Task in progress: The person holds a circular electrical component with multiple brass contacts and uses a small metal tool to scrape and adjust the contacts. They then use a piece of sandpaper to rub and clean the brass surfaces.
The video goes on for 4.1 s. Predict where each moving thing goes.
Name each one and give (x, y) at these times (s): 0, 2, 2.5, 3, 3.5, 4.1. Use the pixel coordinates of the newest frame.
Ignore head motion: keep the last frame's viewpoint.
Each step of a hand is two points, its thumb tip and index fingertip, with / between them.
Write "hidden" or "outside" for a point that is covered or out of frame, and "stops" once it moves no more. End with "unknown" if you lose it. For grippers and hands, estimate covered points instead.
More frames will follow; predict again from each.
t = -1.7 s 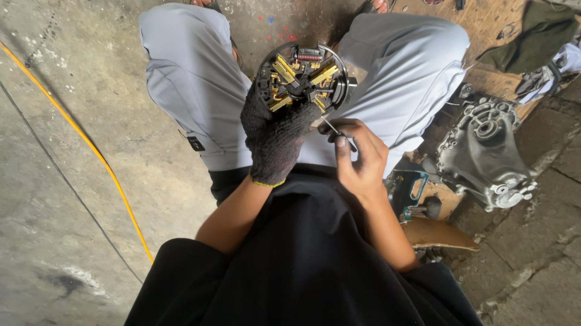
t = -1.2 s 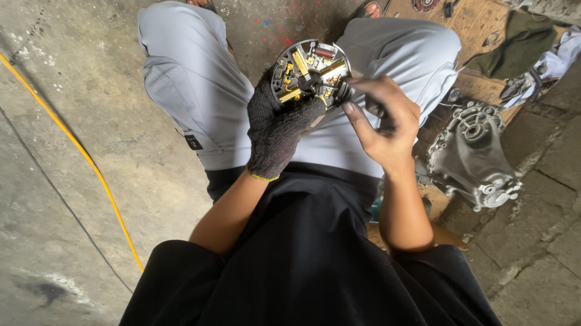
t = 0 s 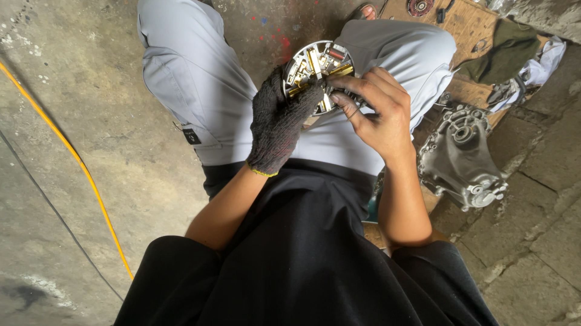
circular brush holder with brass contacts: (319, 77) outside outside outside outside outside
left hand: (319, 90)/(312, 65) outside outside outside outside outside
right hand: (332, 97)/(336, 81) outside outside outside outside (431, 8)/(424, 11)

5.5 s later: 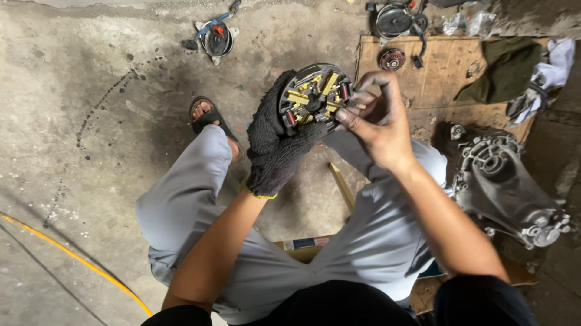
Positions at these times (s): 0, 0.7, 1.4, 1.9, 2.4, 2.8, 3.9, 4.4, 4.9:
circular brush holder with brass contacts: (315, 98) (265, 91) (248, 86) (242, 87) (313, 216) (318, 229) (327, 224) (329, 243) (319, 239)
gray sandpaper sheet: hidden hidden hidden (349, 55) (396, 230) (395, 256) (389, 242) (378, 229) (355, 224)
left hand: (327, 121)/(294, 68) (279, 91)/(268, 67) (253, 92)/(239, 71) (260, 82)/(235, 30) (312, 245)/(302, 212) (319, 251)/(307, 222) (329, 239)/(314, 202) (330, 275)/(319, 215) (328, 264)/(297, 219)
right hand: (327, 103)/(354, 72) (296, 49)/(284, 40) unknown

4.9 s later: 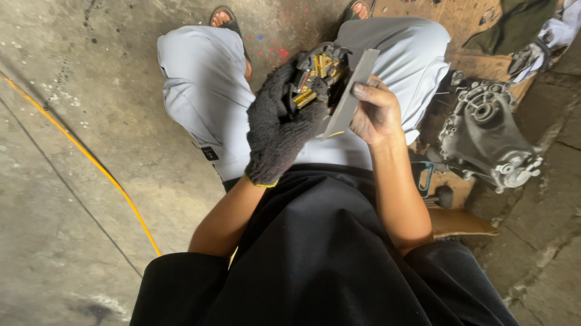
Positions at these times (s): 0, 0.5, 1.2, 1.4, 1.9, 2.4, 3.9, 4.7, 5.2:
circular brush holder with brass contacts: (320, 80) (315, 88) (310, 87) (307, 82) (312, 86) (311, 88) (307, 87) (315, 94) (311, 100)
gray sandpaper sheet: (351, 93) (372, 109) (360, 94) (354, 95) (380, 102) (348, 95) (348, 84) (360, 82) (355, 87)
left hand: (323, 104)/(302, 59) (315, 99)/(300, 66) (315, 106)/(297, 70) (313, 109)/(292, 70) (304, 112)/(295, 91) (308, 119)/(302, 85) (319, 113)/(316, 91) (303, 119)/(305, 89) (309, 134)/(313, 99)
right hand: (358, 87)/(344, 74) (379, 108)/(374, 94) (362, 92)/(357, 83) (360, 103)/(364, 89) (373, 110)/(372, 94) (357, 93)/(350, 87) (349, 82)/(346, 69) (363, 80)/(358, 67) (358, 88)/(354, 74)

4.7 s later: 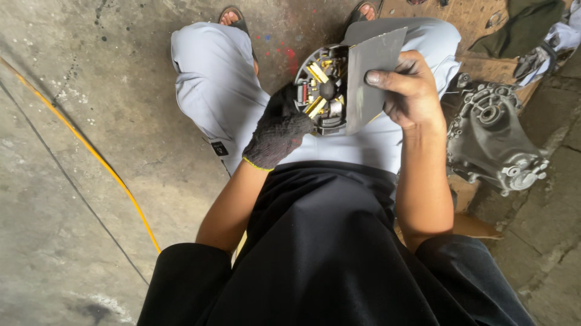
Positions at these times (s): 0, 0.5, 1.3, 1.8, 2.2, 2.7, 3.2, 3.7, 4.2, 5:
circular brush holder with brass contacts: (325, 91) (323, 95) (311, 85) (318, 92) (321, 98) (323, 94) (321, 92) (323, 94) (326, 91) (330, 72)
gray sandpaper sheet: (372, 78) (366, 84) (406, 77) (403, 67) (363, 83) (356, 81) (354, 80) (361, 80) (368, 74) (481, 33)
left hand: (313, 115)/(315, 86) (320, 129)/(326, 94) (313, 117)/(313, 106) (314, 122)/(311, 118) (317, 121)/(319, 113) (323, 110)/(321, 95) (322, 103)/(321, 91) (321, 107)/(320, 96) (322, 105)/(316, 89) (309, 73)/(331, 70)
right hand: (375, 77)/(370, 63) (370, 85)/(365, 70) (402, 88)/(403, 70) (407, 81)/(413, 37) (351, 108)/(333, 91) (336, 94)/(327, 82) (331, 92)/(325, 81) (335, 95)/(328, 84) (340, 104)/(336, 93) outside

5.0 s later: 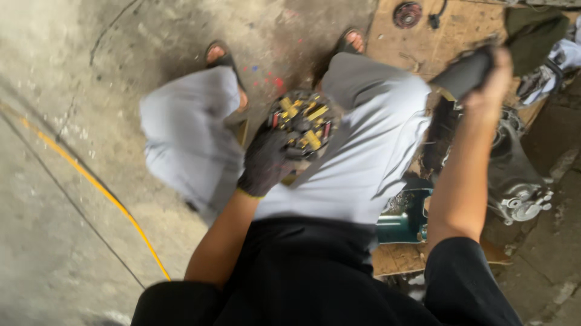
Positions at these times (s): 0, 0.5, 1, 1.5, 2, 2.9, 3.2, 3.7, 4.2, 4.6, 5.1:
circular brush holder with brass contacts: (302, 124) (270, 114) (276, 105) (319, 88) (312, 132) (299, 149) (297, 142) (294, 139) (296, 142) (294, 136) (292, 141)
gray sandpaper sheet: (463, 74) (410, 68) (405, 73) (457, 80) (372, 158) (340, 191) (357, 185) (312, 186) (369, 153) (306, 179) (301, 186)
left hand: (280, 127)/(304, 120) (267, 103)/(272, 94) (277, 107)/(273, 89) (309, 88)/(314, 72) (303, 159)/(304, 132) (300, 168)/(303, 160) (299, 161)/(300, 148) (291, 163)/(291, 148) (298, 161)/(302, 142) (287, 161)/(293, 161) (288, 166)/(293, 163)
right hand: (496, 17)/(484, 14) (425, 26)/(420, 26) (419, 38)/(410, 35) (449, 46)/(450, 34) (332, 156)/(334, 133) (311, 195)/(318, 173) (358, 178)/(373, 165) (325, 194)/(294, 186) (359, 163)/(363, 149) (304, 184)/(296, 170) (299, 208)/(296, 175)

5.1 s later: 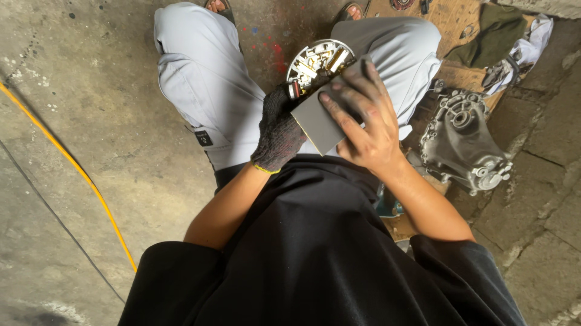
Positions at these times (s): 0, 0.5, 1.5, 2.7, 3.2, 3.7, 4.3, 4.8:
circular brush holder with brass contacts: (319, 71) (326, 82) (331, 85) (325, 85) (329, 86) (328, 85) (326, 85) (323, 83)
gray sandpaper sheet: (330, 110) (362, 106) (340, 125) (340, 118) (337, 123) (343, 114) (346, 110) (334, 122)
left hand: (312, 97)/(315, 97) (319, 101)/(319, 102) (321, 104)/(322, 102) (315, 111)/(325, 104) (314, 108)/(325, 104) (314, 110)/(324, 105) (313, 107)/(320, 106) (309, 106)/(317, 102)
right hand: (326, 134)/(326, 99) (345, 106)/(351, 99) (329, 122)/(330, 111) (325, 122)/(323, 112) (324, 123)/(323, 113) (324, 121)/(324, 111) (326, 119)/(324, 108) (321, 122)/(320, 111)

